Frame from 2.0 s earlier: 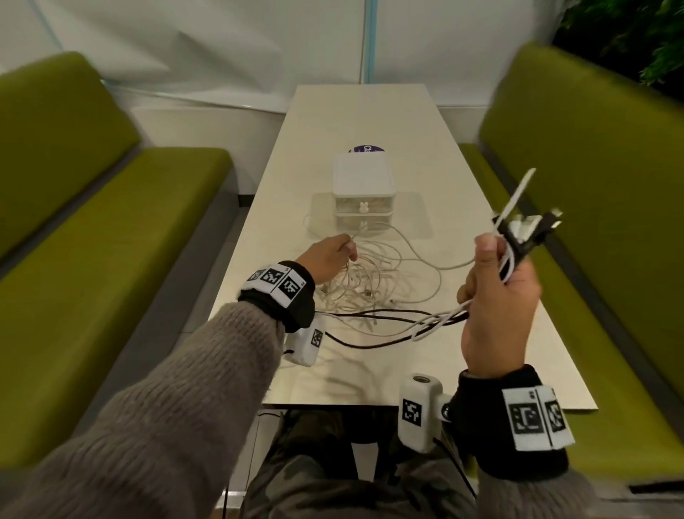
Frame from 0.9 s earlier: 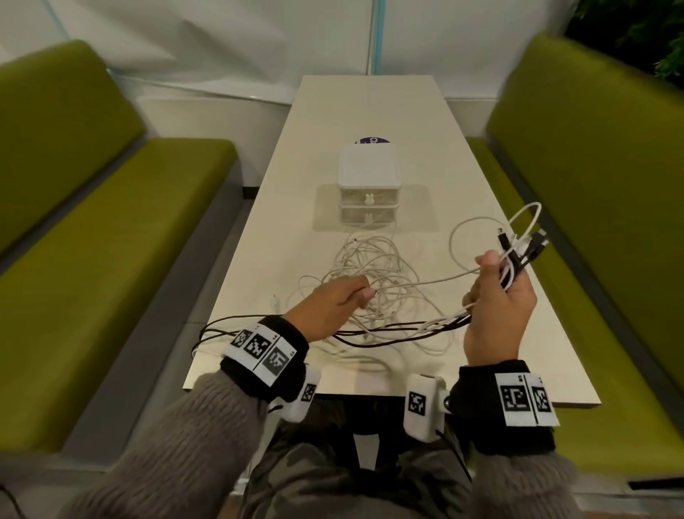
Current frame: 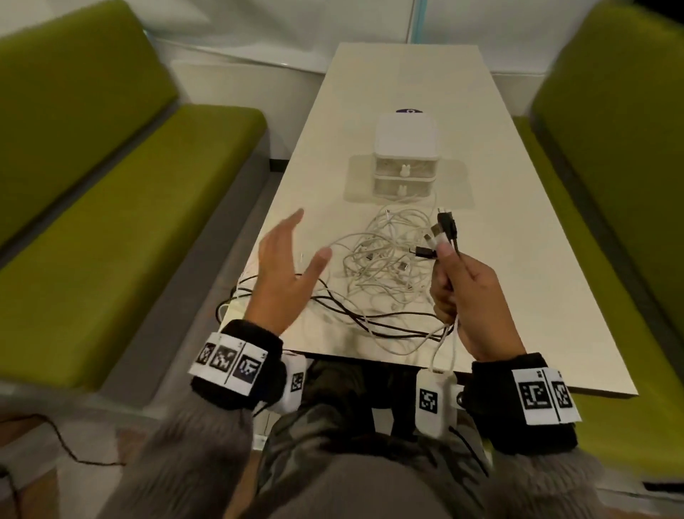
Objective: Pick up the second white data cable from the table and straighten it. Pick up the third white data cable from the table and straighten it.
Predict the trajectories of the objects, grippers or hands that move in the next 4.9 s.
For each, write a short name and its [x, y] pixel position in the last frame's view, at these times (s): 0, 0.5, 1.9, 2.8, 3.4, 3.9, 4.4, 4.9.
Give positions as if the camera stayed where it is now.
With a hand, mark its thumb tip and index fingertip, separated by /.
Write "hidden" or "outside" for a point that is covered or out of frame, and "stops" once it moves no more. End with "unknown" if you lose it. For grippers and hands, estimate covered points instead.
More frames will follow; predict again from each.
bundle of black and white cables: [379, 326] [387, 331] [418, 285] [417, 319] [417, 322] [425, 313] [445, 303] [440, 307]
white data cable: [342, 241] [300, 221] hidden hidden hidden hidden hidden hidden
white data cable: hidden hidden hidden [335, 250] [414, 223] [462, 278] [460, 257] [453, 219]
tangle of white cables: [387, 257] [387, 257] [387, 257] [387, 257] [387, 257] [387, 257] [403, 248] [401, 238]
left hand: [328, 247]/[300, 207] [343, 259]/[328, 284] [261, 293]/[252, 301] [312, 262]/[295, 262] [391, 218]/[398, 209] [399, 273]/[395, 272] [369, 217]/[360, 217] [395, 195]/[389, 196]
right hand: [442, 241]/[452, 285] [447, 245]/[440, 286] [613, 237]/[615, 239] [538, 252]/[525, 253] [484, 235]/[471, 245] [534, 248]/[527, 251] [578, 246]/[557, 256] [549, 238]/[534, 247]

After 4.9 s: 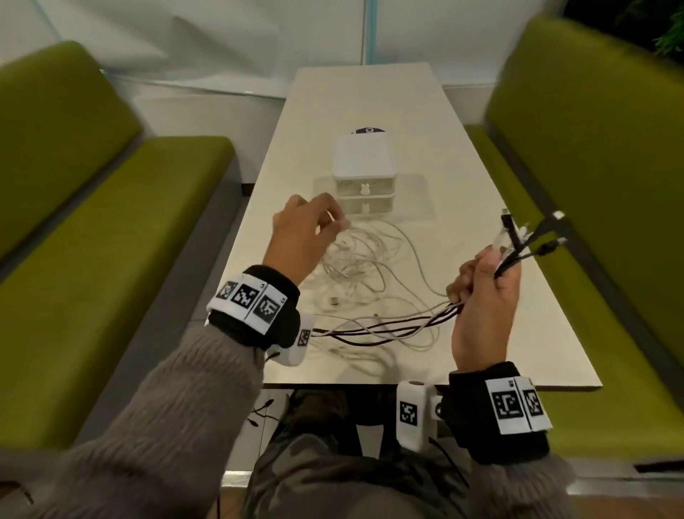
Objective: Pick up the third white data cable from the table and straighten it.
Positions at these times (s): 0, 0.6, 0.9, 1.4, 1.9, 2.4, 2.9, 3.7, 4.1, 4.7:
bundle of black and white cables: [401, 325] [378, 342] [380, 340] [389, 326] [385, 341] [389, 323] [391, 327] [396, 329] [376, 321] [377, 307]
white data cable: [404, 238] [391, 271] [388, 267] [384, 260] [395, 256] [394, 248] [396, 233] [401, 236] [381, 151] [413, 217]
tangle of white cables: [355, 262] [372, 296] [374, 290] [373, 278] [385, 306] [362, 262] [350, 254] [356, 259] [356, 233] [359, 279]
left hand: [348, 218]/[342, 221] [380, 281]/[400, 263] [369, 269]/[372, 254] [281, 254]/[295, 254] [358, 275]/[365, 268] [369, 280]/[367, 261] [314, 251]/[313, 253] [340, 216]/[338, 215] [320, 97]/[333, 99] [398, 226]/[395, 231]
right hand: [493, 248]/[480, 259] [401, 264]/[414, 261] [408, 268]/[424, 261] [478, 261]/[499, 264] [446, 255]/[464, 263] [438, 253]/[458, 261] [468, 250]/[487, 263] [472, 257]/[488, 268] [438, 237]/[449, 259] [396, 218]/[399, 224]

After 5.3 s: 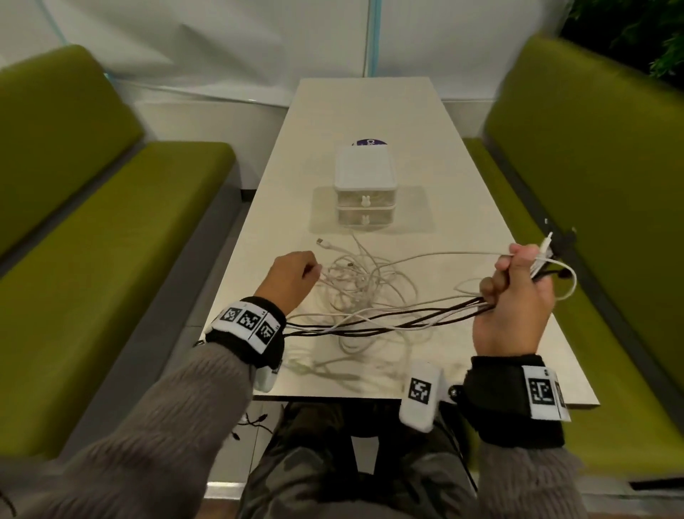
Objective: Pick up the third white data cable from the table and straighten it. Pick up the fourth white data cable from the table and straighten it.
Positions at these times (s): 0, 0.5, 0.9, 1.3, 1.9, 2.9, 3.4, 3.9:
bundle of black and white cables: [406, 319] [400, 332] [391, 331] [394, 332] [381, 343] [395, 324] [357, 345] [341, 368]
white data cable: [422, 255] [417, 241] [415, 212] [428, 214] [473, 232] [433, 228] [319, 173] [248, 278]
tangle of white cables: [358, 280] [363, 286] [359, 261] [355, 268] [363, 298] [341, 281] stops
left hand: [318, 264]/[313, 270] [344, 237]/[353, 248] [344, 170]/[346, 169] [355, 212]/[358, 211] [374, 257]/[382, 246] [345, 216]/[345, 219] [148, 206]/[156, 196] [100, 315]/[86, 322]
right hand: [529, 246]/[510, 248] [500, 251]/[480, 253] [506, 250]/[489, 250] [486, 254]/[483, 255] [396, 243]/[390, 248] [484, 239]/[473, 236] [471, 245]/[445, 263] [422, 271]/[425, 312]

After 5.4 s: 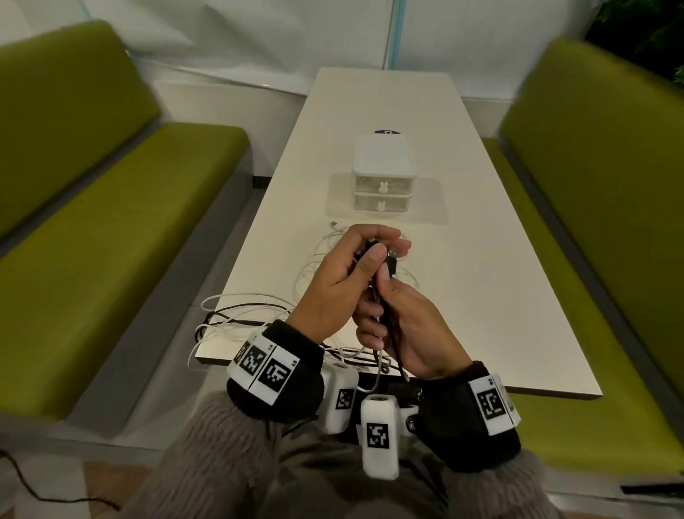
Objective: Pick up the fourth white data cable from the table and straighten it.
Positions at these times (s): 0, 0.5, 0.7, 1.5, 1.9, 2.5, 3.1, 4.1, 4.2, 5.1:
bundle of black and white cables: [379, 321] [397, 342] [408, 319] [375, 285] [379, 316] [427, 327] [430, 328] [423, 321] [424, 321] [421, 302]
white data cable: hidden hidden hidden [424, 304] [424, 304] [429, 311] [421, 317] [463, 264] [464, 256] [425, 263]
tangle of white cables: [321, 262] [321, 262] [321, 262] [321, 262] [321, 262] [321, 262] [321, 262] [321, 262] [321, 262] [374, 260]
left hand: [376, 245]/[391, 235] [403, 245]/[393, 213] [438, 339]/[426, 331] [178, 250]/[159, 267] [250, 267]/[263, 248] [419, 301]/[432, 302] [410, 309]/[423, 305] [452, 235]/[445, 259] [446, 226]/[444, 254] [366, 250]/[335, 255]
right hand: [377, 264]/[366, 293] [396, 251]/[419, 272] [445, 227]/[465, 258] [589, 232]/[584, 284] [538, 252]/[527, 297] [530, 257]/[523, 298] [518, 259]/[514, 298] [457, 266]/[449, 250] [455, 275]/[450, 250] [542, 254]/[536, 266]

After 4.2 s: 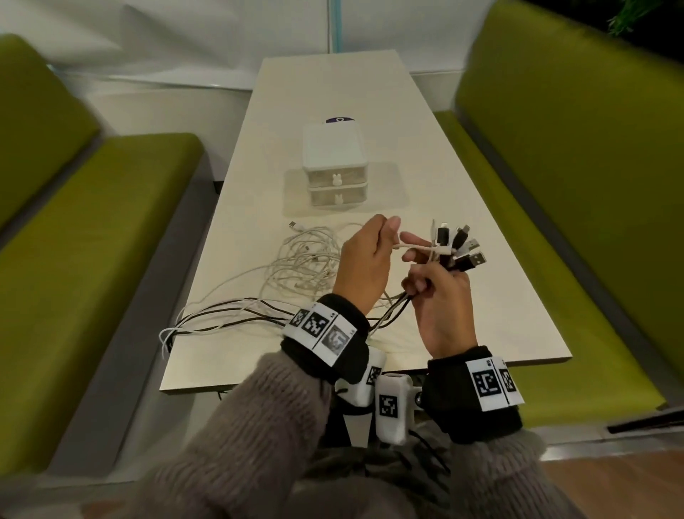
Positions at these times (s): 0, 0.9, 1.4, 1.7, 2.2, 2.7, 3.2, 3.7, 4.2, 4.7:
bundle of black and white cables: [387, 316] [382, 297] [367, 327] [365, 328] [380, 308] [369, 325] [371, 319] [386, 300] [367, 318] [317, 327]
white data cable: [411, 247] [374, 260] [381, 236] [384, 239] [403, 222] [402, 178] [411, 195] [421, 241] [377, 226] [221, 321]
tangle of white cables: [307, 260] [320, 267] [333, 274] [342, 290] [316, 251] [320, 256] [302, 239] [331, 246] [309, 249] [309, 249]
left hand: [394, 216]/[397, 245] [320, 251]/[288, 262] [368, 223]/[365, 239] [377, 238]/[370, 258] [315, 257]/[314, 269] [321, 197]/[319, 214] [395, 248]/[379, 265] [328, 234]/[324, 246] [265, 175]/[279, 203] [76, 286]/[63, 289]
right hand: [411, 265]/[403, 240] [493, 231]/[486, 245] [397, 232]/[402, 223] [399, 228]/[395, 248] [515, 215]/[491, 234] [458, 230]/[446, 239] [407, 223]/[403, 250] [510, 225]/[496, 244] [474, 228]/[450, 240] [403, 229]/[380, 247]

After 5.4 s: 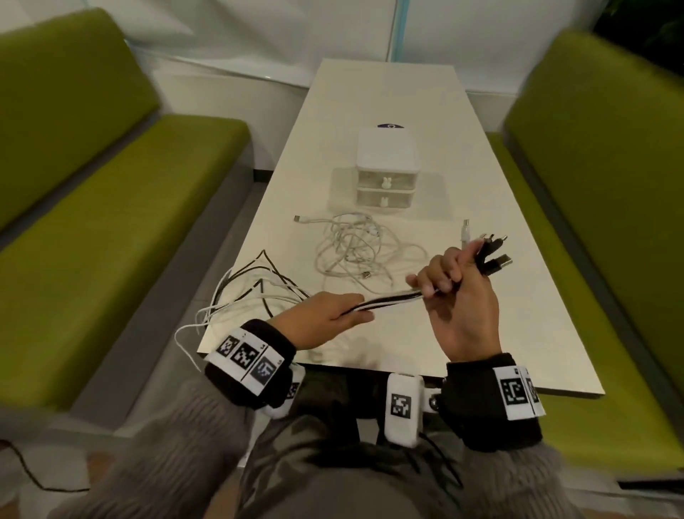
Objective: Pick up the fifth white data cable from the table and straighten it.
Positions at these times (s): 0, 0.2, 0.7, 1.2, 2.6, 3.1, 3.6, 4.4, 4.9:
bundle of black and white cables: [379, 302] [364, 309] [232, 292] [356, 318] [380, 318] [375, 310] [404, 304] [371, 301] [381, 298]
white data cable: [369, 280] [369, 280] [369, 280] [369, 280] [408, 273] [378, 281] [416, 273] [352, 271] [367, 236]
tangle of white cables: [355, 246] [355, 246] [355, 246] [355, 246] [355, 246] [355, 246] [355, 246] [355, 246] [384, 245]
left hand: [374, 313]/[353, 320] [332, 322]/[338, 304] [435, 284]/[450, 261] [317, 251]/[331, 256] [394, 248]/[408, 243] [310, 268]/[328, 279] [419, 291]/[412, 270] [304, 262]/[305, 263] [372, 232]/[363, 241]
right hand: [477, 238]/[454, 277] [412, 241]/[425, 275] [386, 301]/[387, 301] [417, 274]/[441, 292] [451, 250]/[415, 253] [462, 255]/[435, 254] [436, 254]/[420, 257] [493, 256]/[473, 276] [416, 251]/[417, 246]

